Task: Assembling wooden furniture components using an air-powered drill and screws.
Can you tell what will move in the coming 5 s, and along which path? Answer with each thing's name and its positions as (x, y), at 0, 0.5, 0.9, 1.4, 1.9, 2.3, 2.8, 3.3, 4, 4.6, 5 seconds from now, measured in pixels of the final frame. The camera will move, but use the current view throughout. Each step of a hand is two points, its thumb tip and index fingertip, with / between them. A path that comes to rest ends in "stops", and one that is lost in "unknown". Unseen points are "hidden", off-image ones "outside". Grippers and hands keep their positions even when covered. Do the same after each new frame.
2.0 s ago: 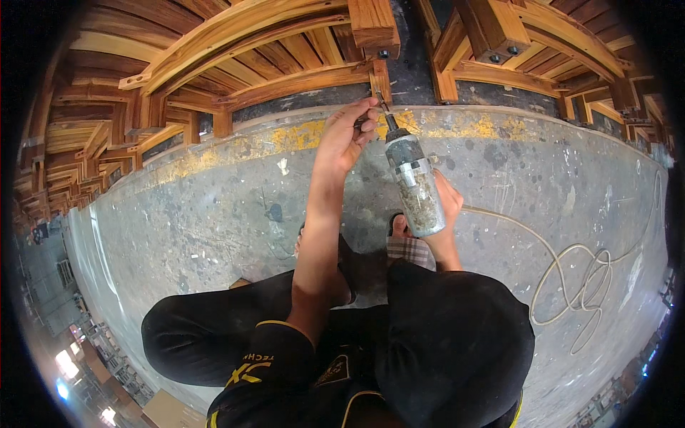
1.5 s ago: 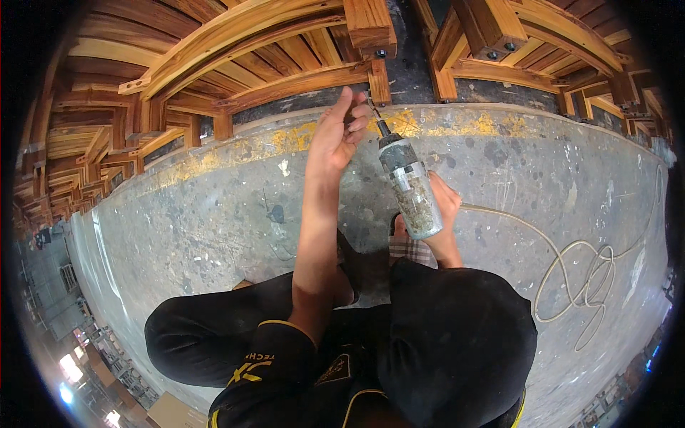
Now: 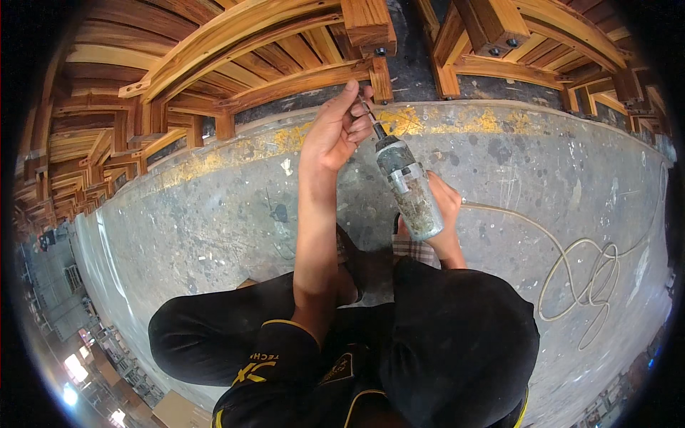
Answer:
silver air-powered drill: (409, 187) (420, 185) (410, 159) (406, 155) (404, 154) (400, 157) (406, 147) (402, 147) (397, 146) (383, 191) (366, 217)
handful of screws and black foot pads: hidden hidden hidden (360, 78) (353, 86) (337, 121) (343, 119) (344, 129) (343, 135) (323, 137) (204, 201)
screw with black foot pad: (361, 100) (379, 92) (379, 53) (376, 48) (375, 46) (374, 45) (379, 40) (373, 41) (373, 39) (398, 35) (398, 35)
left hand: (348, 83)/(368, 92) (370, 72)/(386, 87) (367, 47)/(395, 56) (364, 52)/(392, 53) (354, 62)/(380, 61) (334, 108)/(346, 91) (333, 103)/(356, 93) (340, 116)/(356, 110) (338, 125)/(348, 113) (324, 119)/(335, 121) (216, 189)/(229, 192)
right hand: (402, 201)/(412, 181) (410, 197)/(421, 177) (408, 169)/(419, 151) (405, 165)/(415, 148) (402, 164)/(413, 146) (395, 167)/(406, 151) (396, 155)/(407, 140) (394, 158)/(406, 141) (392, 154)/(402, 139) (389, 211)/(392, 189) (382, 230)/(377, 207)

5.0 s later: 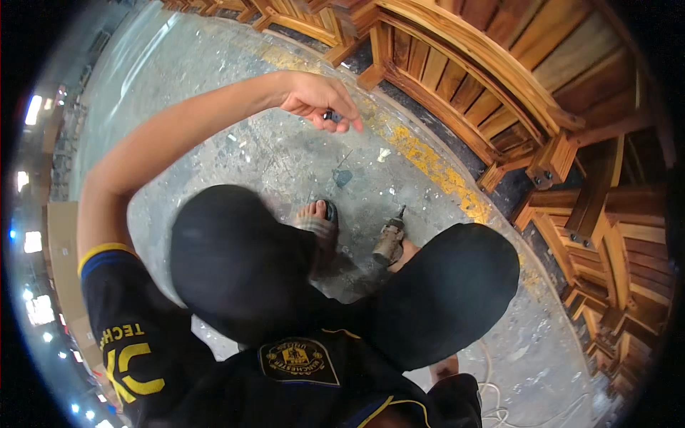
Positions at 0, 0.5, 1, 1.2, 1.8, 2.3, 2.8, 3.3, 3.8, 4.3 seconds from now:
silver air-powered drill: (390, 241) (448, 228) (352, 161) (338, 149) (342, 154) (340, 159) (343, 160) (338, 161) stops
handful of screws and black foot pads: (331, 116) (339, 149) hidden hidden hidden hidden (330, 115) (337, 113) (335, 112) (343, 112)
left hand: (354, 121)/(354, 132) (351, 134)/(355, 144) (358, 101)/(356, 113) (362, 99)/(356, 111) (367, 107)/(360, 117) (357, 109)/(356, 118) (334, 106)/(345, 108) (337, 103)/(349, 110) (340, 99)/(348, 104) (354, 101)/(354, 114)
right hand: (393, 260)/(402, 242) (452, 264)/(452, 244) (364, 179)/(364, 161) (343, 167)/(347, 150) (344, 169)/(351, 156) (341, 173)/(349, 161) (350, 176)/(353, 159) (348, 179)/(349, 161) stops

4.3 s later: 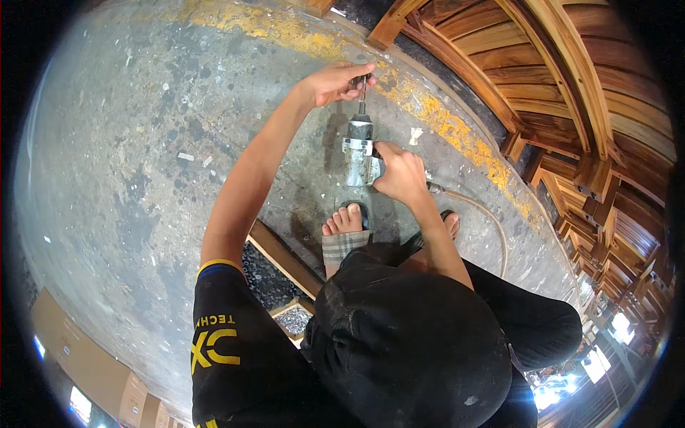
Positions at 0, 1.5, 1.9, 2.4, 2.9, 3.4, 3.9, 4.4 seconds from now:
silver air-powered drill: (361, 153) (363, 147) (361, 144) (352, 126) (357, 127) (354, 122) (351, 114) (348, 111)
screw with black foot pad: (365, 79) (369, 79) (367, 78) hidden hidden hidden (373, 52) (371, 51)
left hand: (373, 65)/(372, 82) (376, 69)/(376, 80) (378, 70)/(372, 81) (382, 69)/(370, 71) (379, 58)/(375, 74) (381, 61)/(360, 68) (381, 57)/(364, 56) (380, 55)/(364, 55)
right hand: (383, 173)/(377, 151) (385, 171)/(381, 147) (382, 168)/(380, 147) (368, 150)/(371, 131) (376, 151)/(377, 130) (376, 148)/(375, 126) (369, 138)/(370, 117) (366, 133)/(368, 111)

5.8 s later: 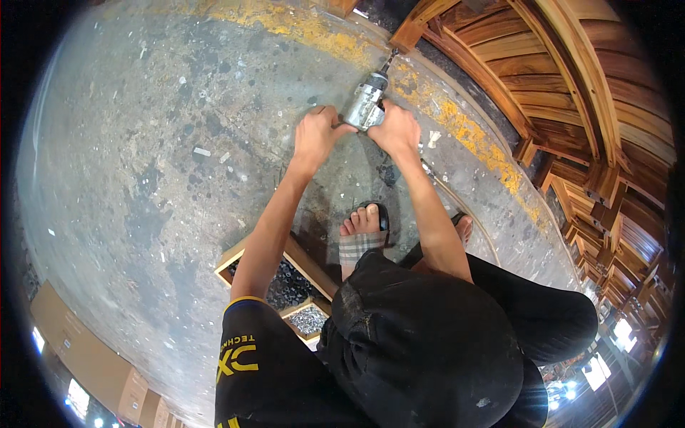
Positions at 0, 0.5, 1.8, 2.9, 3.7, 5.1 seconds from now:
silver air-powered drill: (366, 104) (363, 101) (361, 94) (371, 141) (394, 140) (382, 136)
screw with black foot pad: (394, 51) (394, 51) (392, 48) (411, 48) hidden hidden
left hand: (354, 131)/(334, 126) (348, 126)/(329, 129) (342, 121)/(327, 128) (360, 46)/(364, 47) (434, 37)/(421, 55) (331, 85)/(342, 88)
right hand: (378, 126)/(383, 113) (370, 125)/(378, 112) (372, 120)/(376, 103) (399, 171)/(396, 146) (417, 171)/(417, 142) (408, 164)/(405, 140)

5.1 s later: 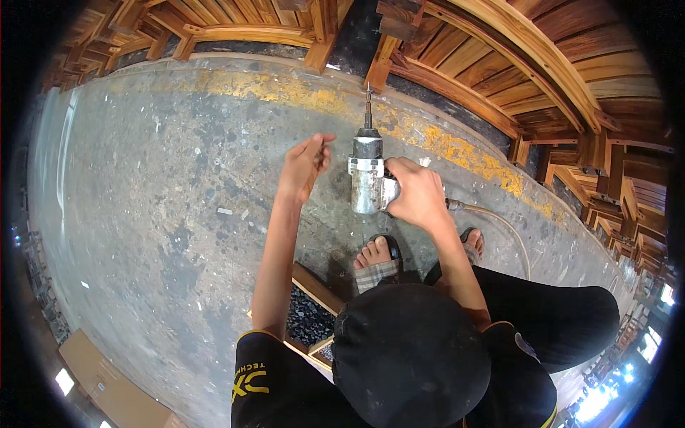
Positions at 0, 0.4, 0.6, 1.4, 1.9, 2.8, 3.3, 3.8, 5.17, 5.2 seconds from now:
silver air-powered drill: (368, 173) (366, 174) (371, 175) (381, 156) (369, 158) (368, 182) stops
handful of screws and black foot pads: hidden (343, 104) (357, 99) hidden hidden hidden (338, 116) (332, 129) hidden hidden
left hand: (319, 138)/(330, 139) (348, 80)/(363, 86) (369, 78)/(382, 89) (315, 347)/(327, 351) (360, 345)/(360, 337) (338, 110)/(349, 110) (351, 98)/(355, 110) (343, 116)/(353, 118) (352, 88)/(355, 106) (353, 88)/(355, 107)
right hand: (396, 193)/(388, 173) (396, 195)/(389, 172) (400, 197)/(392, 174) (393, 182)/(388, 152) (385, 183)/(380, 153) (399, 198)/(389, 178) (396, 195)/(387, 177) stops

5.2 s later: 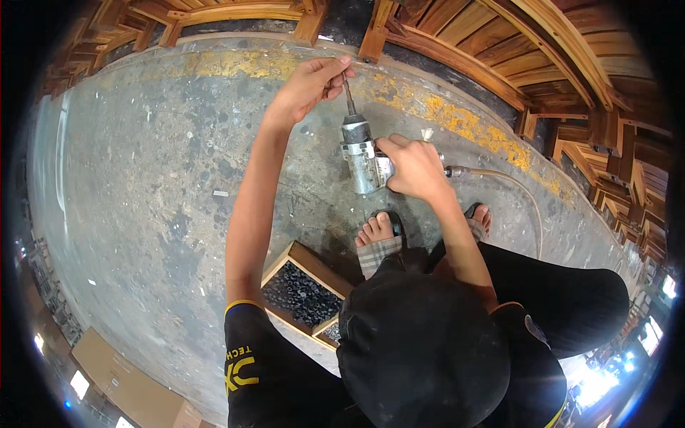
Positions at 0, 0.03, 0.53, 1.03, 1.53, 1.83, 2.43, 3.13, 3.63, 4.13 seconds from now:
silver air-powered drill: (363, 156) (363, 156) (362, 158) (363, 156) (363, 156) (364, 158) (363, 162) (362, 152) (370, 112) (365, 106)
screw with black foot pad: (345, 75) (344, 75) (344, 81) (345, 72) (344, 64) (344, 71) (342, 78) (350, 68) (378, 14) (385, 7)
left hand: (346, 58)/(351, 77) (347, 58)/(351, 77) (350, 67)/(349, 81) (347, 57)/(353, 76) (341, 47)/(352, 67) (346, 54)/(351, 74) (348, 66)/(349, 80) (358, 50)/(360, 65) (398, 14)/(370, 26) (401, 7)/(375, 13)
right hand: (398, 172)/(383, 150) (398, 172)/(383, 150) (397, 173)/(382, 151) (399, 172)/(383, 149) (399, 169)/(384, 146) (399, 171)/(383, 148) (401, 176)/(384, 153) (397, 174)/(382, 148) (397, 143)/(390, 111) (387, 134)/(385, 105)

